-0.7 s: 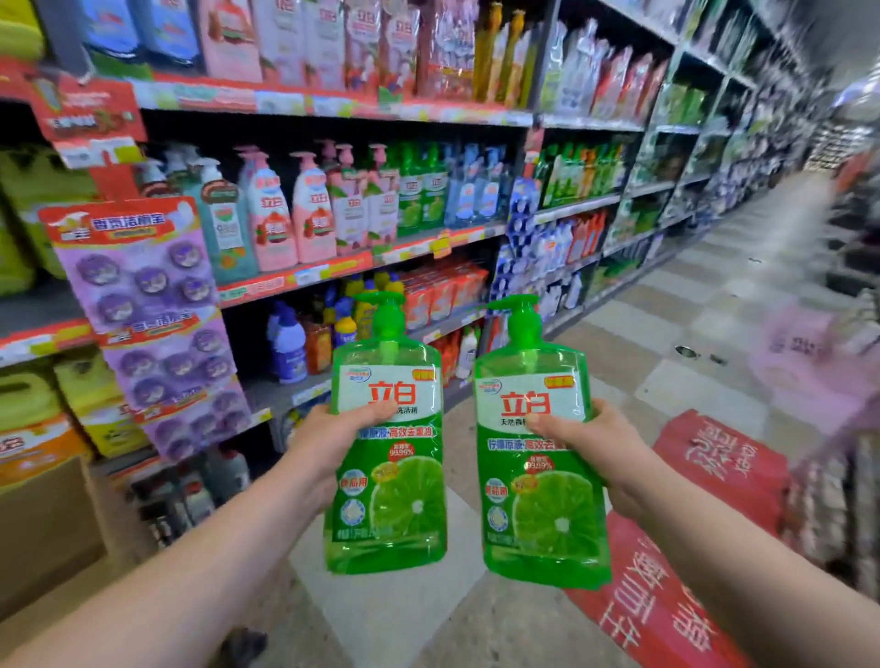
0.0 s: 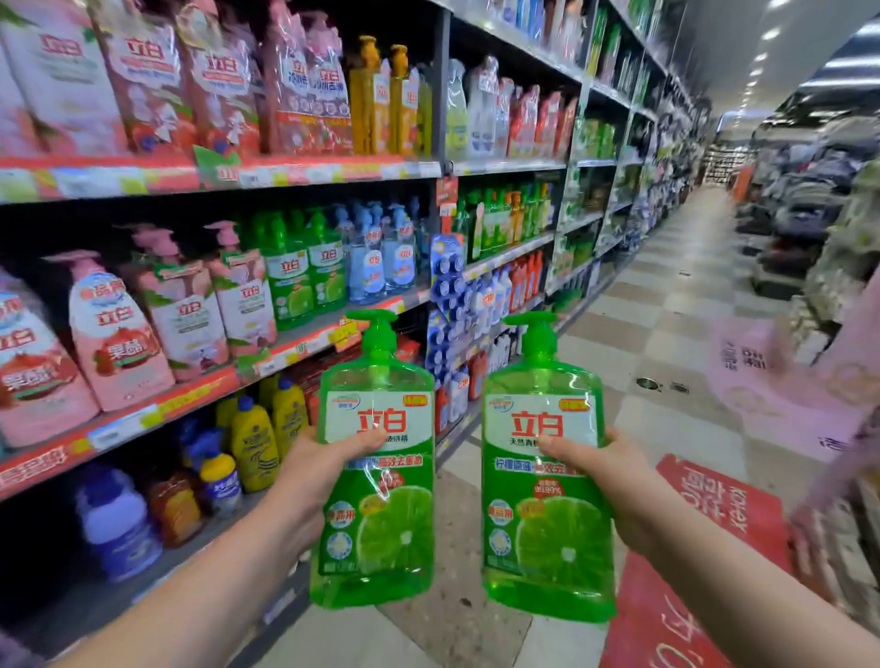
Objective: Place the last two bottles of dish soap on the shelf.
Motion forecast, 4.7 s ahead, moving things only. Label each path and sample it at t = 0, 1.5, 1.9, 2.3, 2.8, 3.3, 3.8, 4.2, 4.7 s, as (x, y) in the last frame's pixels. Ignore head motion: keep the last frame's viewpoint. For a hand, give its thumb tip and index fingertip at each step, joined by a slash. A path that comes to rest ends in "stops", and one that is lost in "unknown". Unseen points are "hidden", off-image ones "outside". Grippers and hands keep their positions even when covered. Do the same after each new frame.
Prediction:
green lime dish soap pump bottle: (375, 472) (336, 288) (314, 286) (311, 288) (311, 284) (315, 282) (314, 269) (304, 266) (303, 266)
green lime dish soap pump bottle: (545, 477) (401, 261) (359, 251) (337, 258) (334, 263) (346, 255) stops
left hand: (390, 443)/(373, 421) (341, 271)/(315, 274) (324, 267)/(288, 276) (314, 274)/(287, 276) (313, 271)/(286, 275) (324, 267)/(291, 276) (325, 256)/(289, 259) (312, 267)/(276, 261) (310, 271)/(271, 275)
right hand: (534, 452)/(542, 434) (390, 260)/(392, 253) (354, 259)/(353, 243) (336, 266)/(331, 242) (336, 274)/(325, 247) (342, 257)/(337, 224) (321, 256)/(295, 230) stops

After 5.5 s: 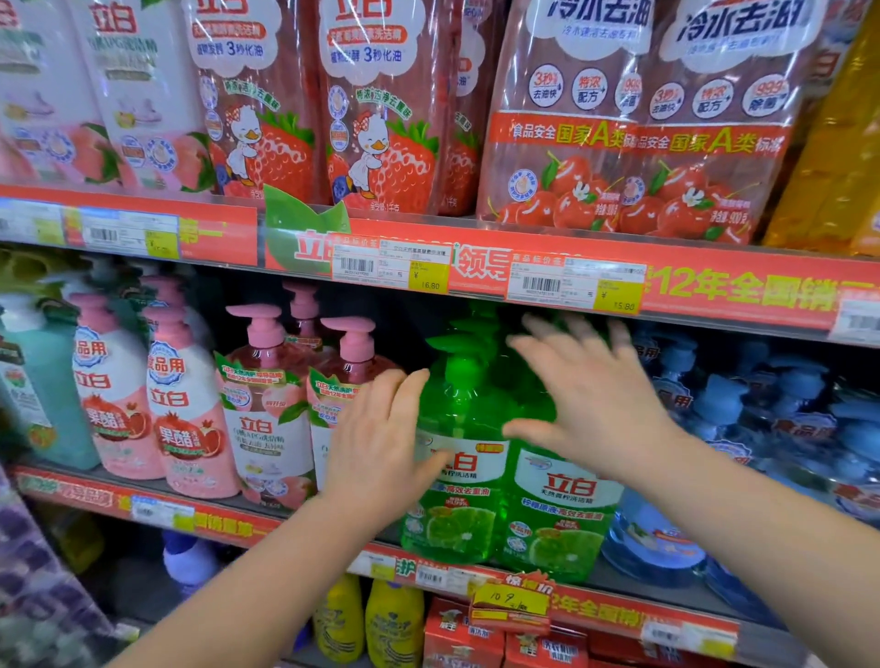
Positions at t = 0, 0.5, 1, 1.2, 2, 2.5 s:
left hand: (448, 465)/(416, 376) (474, 452)/(440, 335) (483, 453)/(455, 348) (485, 455)/(453, 343) (478, 438)/(458, 338) (477, 440)/(449, 376)
right hand: (497, 434)/(508, 335) (564, 487)/(595, 392) (574, 470)/(597, 384) (575, 475)/(602, 386) (572, 475)/(602, 383) (572, 477)/(605, 392)

